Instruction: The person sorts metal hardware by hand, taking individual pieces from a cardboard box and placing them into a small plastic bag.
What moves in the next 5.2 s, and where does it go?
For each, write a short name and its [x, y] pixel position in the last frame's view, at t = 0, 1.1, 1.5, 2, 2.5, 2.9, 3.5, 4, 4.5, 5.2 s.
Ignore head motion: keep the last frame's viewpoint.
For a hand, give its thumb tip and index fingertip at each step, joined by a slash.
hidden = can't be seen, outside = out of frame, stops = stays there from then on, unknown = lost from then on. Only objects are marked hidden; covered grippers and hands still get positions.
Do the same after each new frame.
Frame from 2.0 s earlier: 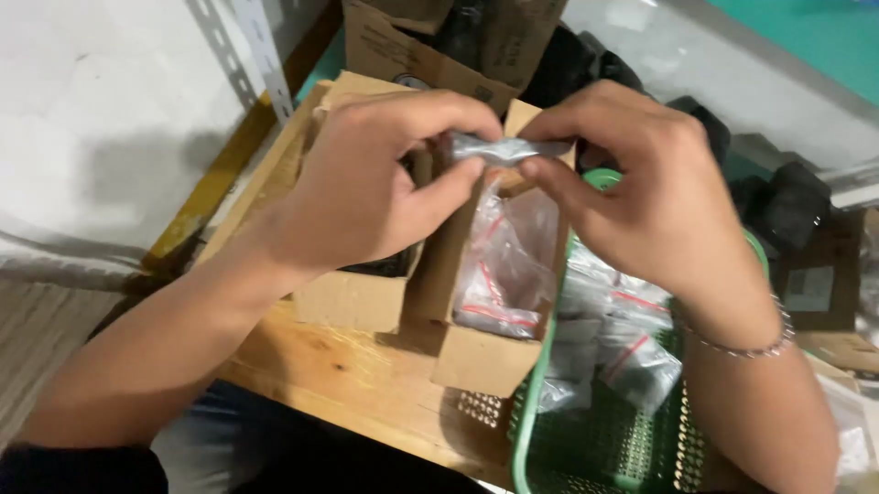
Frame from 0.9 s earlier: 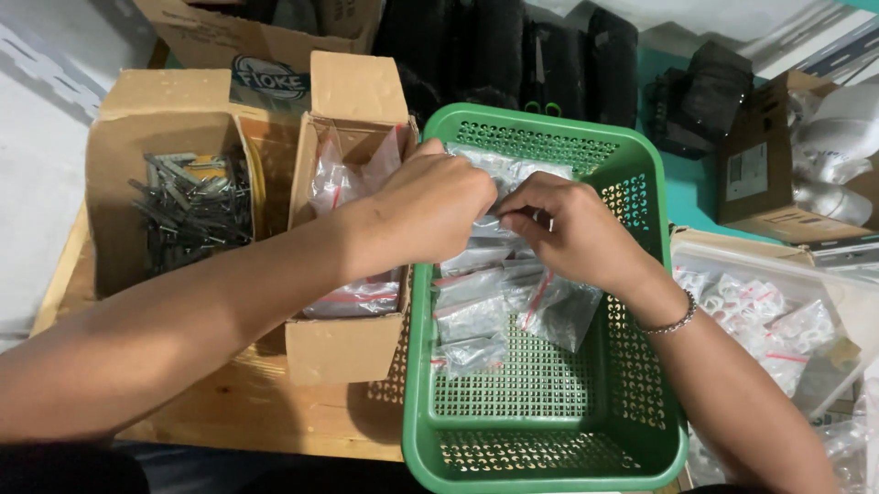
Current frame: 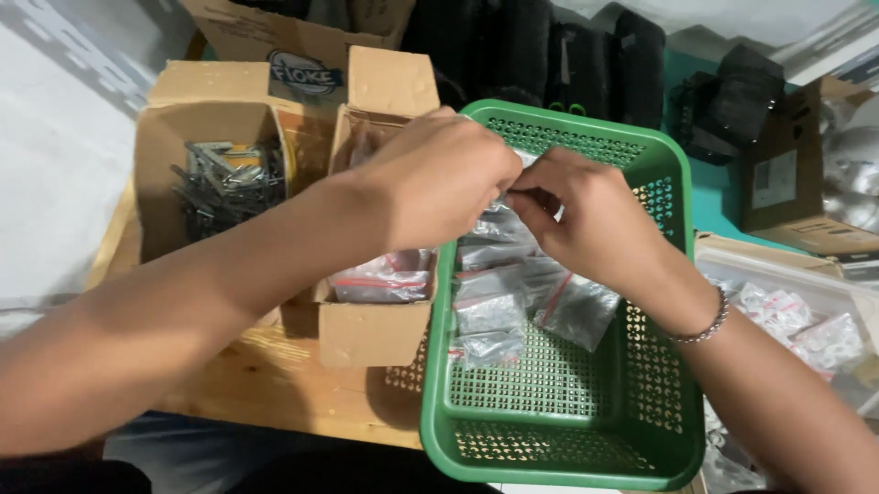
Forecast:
clear zip bag with red seal: [364, 154] [498, 242] [459, 206] [462, 211] [460, 203] [458, 203] [467, 228] [463, 221] [440, 198] [441, 165]
left hand: [489, 193]/[483, 199] [468, 199]/[471, 203] [458, 201]/[466, 191] [470, 268]/[456, 243] [458, 185]/[475, 181] [460, 189]/[473, 190] [469, 201]/[487, 190] [475, 214]/[482, 204] [434, 184]/[467, 179] [450, 115]/[449, 165]
right hand: [519, 201]/[516, 192] [527, 200]/[523, 195] [513, 160]/[526, 151] [515, 166]/[523, 181] [483, 226]/[502, 245] [492, 280]/[499, 285] [490, 209]/[502, 151] [486, 212]/[493, 200] [501, 156]/[504, 158] [437, 232]/[430, 224]

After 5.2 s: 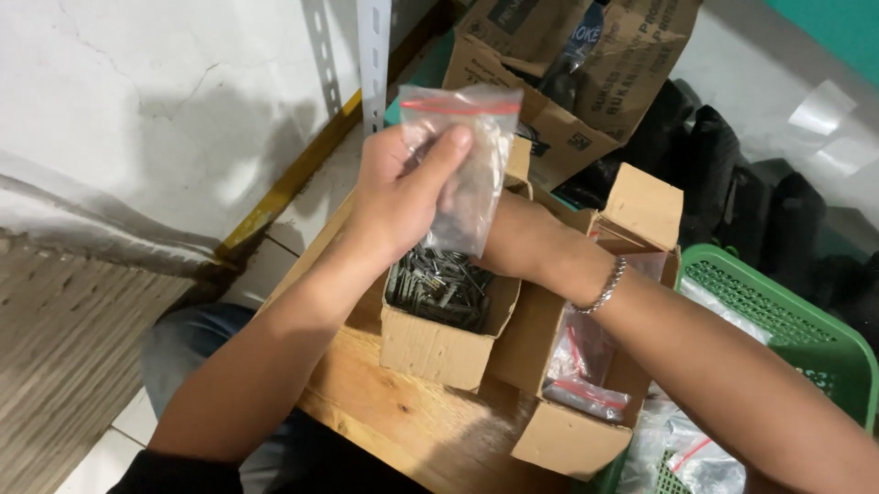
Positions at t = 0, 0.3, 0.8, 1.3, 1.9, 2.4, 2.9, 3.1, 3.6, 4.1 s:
clear zip bag with red seal: [460, 170] [433, 160] [426, 161] [443, 175] [442, 172] [436, 169] [426, 164] [422, 160] [410, 153] [398, 138]
left hand: [471, 121]/[468, 170] [439, 120]/[452, 147] [434, 120]/[446, 145] [465, 145]/[463, 183] [449, 143]/[465, 154] [449, 142]/[461, 140] [431, 129]/[452, 101] [429, 130]/[442, 99] [412, 122]/[434, 95] [390, 108]/[406, 131]
right hand: [453, 236]/[445, 228] [467, 246]/[470, 238] [474, 233]/[471, 240] [470, 224]/[475, 229] [456, 241]/[468, 236] [471, 230]/[464, 220] [464, 220]/[466, 215] [466, 221]/[459, 219] [465, 217]/[462, 209] [490, 205]/[455, 155]

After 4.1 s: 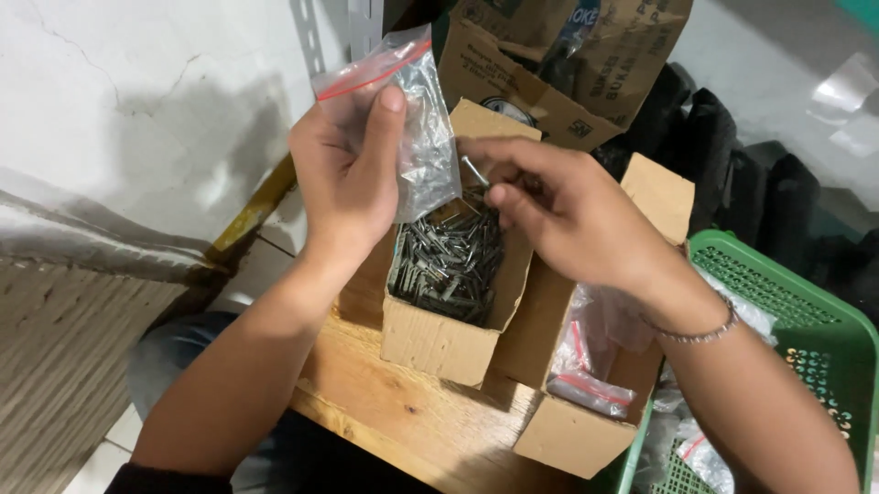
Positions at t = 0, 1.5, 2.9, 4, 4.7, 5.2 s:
clear zip bag with red seal: [402, 128] [468, 197] [470, 185] [476, 191] stops
metal screw with gray wall plug: [477, 173] [516, 182] [514, 177] [509, 183] [513, 184] [515, 180]
left hand: [394, 96]/[411, 121] [486, 194]/[492, 211] [479, 168]/[504, 139] [486, 177]/[483, 190] [491, 184]/[497, 181] [490, 178]/[498, 172]
right hand: [498, 199]/[461, 146] [532, 190]/[536, 171] [534, 195]/[538, 180] [528, 196]/[537, 192] [529, 196]/[536, 190] [529, 196]/[534, 178]

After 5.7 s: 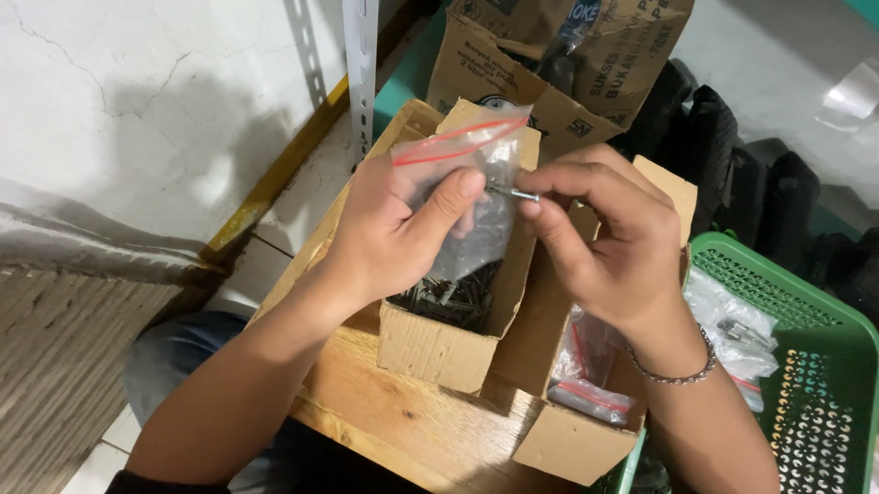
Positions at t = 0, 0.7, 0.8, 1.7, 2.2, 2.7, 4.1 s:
clear zip bag with red seal: [464, 196] [474, 220] [477, 221] [473, 211] [484, 213] [482, 240] [482, 238]
metal screw with gray wall plug: [510, 192] [518, 212] [519, 214] [517, 206] [527, 206] [528, 218] [526, 209]
left hand: [477, 180]/[491, 195] [489, 197]/[498, 225] [491, 199]/[493, 231] [489, 193]/[501, 219] [500, 200]/[534, 153] [496, 210]/[484, 263] [494, 201]/[487, 245]
right hand: [523, 207]/[526, 186] [524, 222]/[525, 202] [526, 225]/[529, 204] [527, 215]/[527, 206] [531, 217]/[532, 210] [532, 227]/[539, 214] [529, 223]/[526, 202]

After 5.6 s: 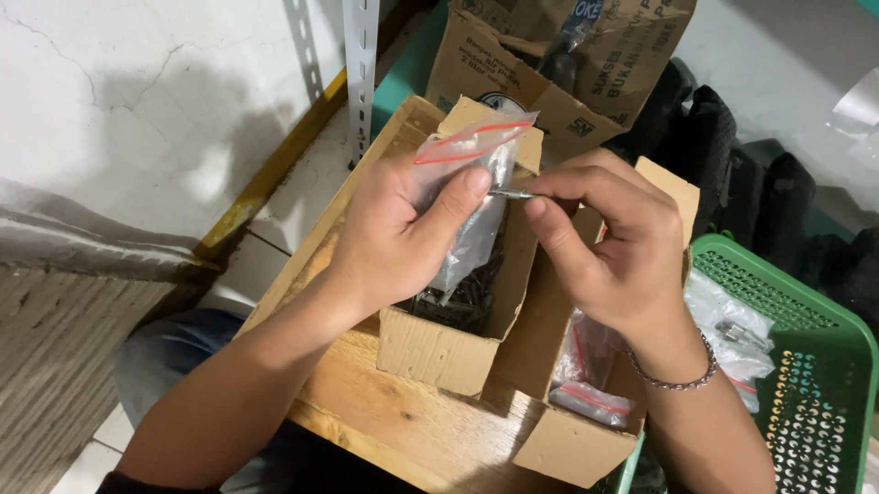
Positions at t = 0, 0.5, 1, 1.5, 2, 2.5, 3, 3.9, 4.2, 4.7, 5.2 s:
clear zip bag with red seal: [467, 202] [470, 199] [468, 181] [466, 198] [472, 211] [469, 212] [472, 180] [473, 218] [473, 235] [467, 246] [493, 217]
metal screw with gray wall plug: [510, 193] [510, 195] [516, 188] [518, 186] [516, 190] [513, 191] [515, 184] [551, 168] [516, 194] hidden hidden
left hand: [484, 179]/[506, 175] [489, 187]/[507, 164] [469, 159]/[494, 169] [469, 170]/[498, 147] [494, 193]/[518, 147] [494, 187]/[522, 141] [467, 172]/[494, 176] [495, 202]/[507, 188] [506, 227]/[501, 226] [505, 204]/[507, 238] [500, 223]/[503, 241]
right hand: [531, 209]/[527, 192] [533, 205]/[532, 215] [552, 204]/[542, 189] [548, 199]/[547, 187] [543, 197]/[537, 188] [536, 201]/[541, 199] [546, 189]/[545, 187] [588, 171]/[596, 160] [539, 200]/[535, 180] [516, 234]/[508, 219] [524, 220]/[534, 182]

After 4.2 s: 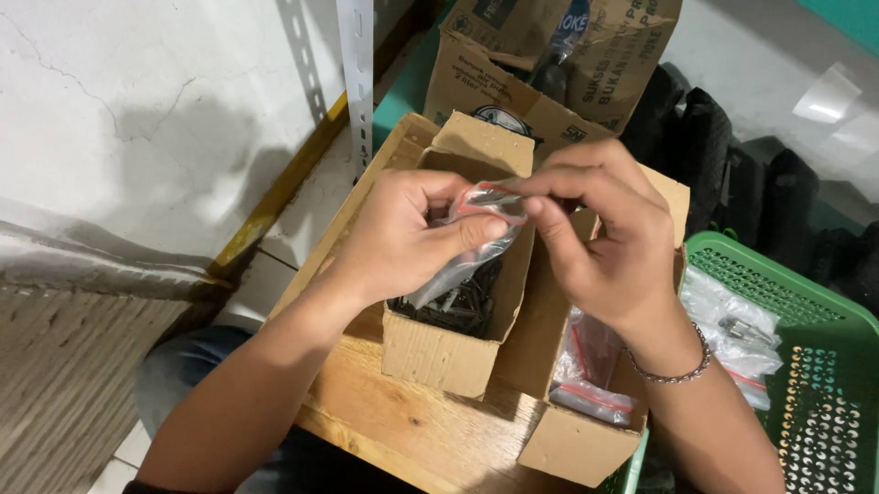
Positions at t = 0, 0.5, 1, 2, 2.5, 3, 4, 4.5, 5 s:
clear zip bag with red seal: [467, 242] [461, 251] [485, 224] [439, 180] [435, 177] [432, 175] [439, 184] [422, 173] [423, 173]
left hand: [498, 232]/[493, 231] [494, 210]/[499, 243] [492, 229]/[496, 246] [451, 160]/[462, 172] [454, 158]/[468, 162] [454, 154]/[468, 166] [458, 164]/[466, 177] [439, 147]/[449, 162] [446, 152]/[456, 165]
right hand: [527, 205]/[522, 186] [507, 238]/[499, 225] [513, 224]/[520, 188] [433, 266]/[461, 243] [457, 240]/[461, 232] [479, 226]/[489, 229] [450, 244]/[469, 239] [458, 230]/[474, 228] [456, 229]/[468, 229]

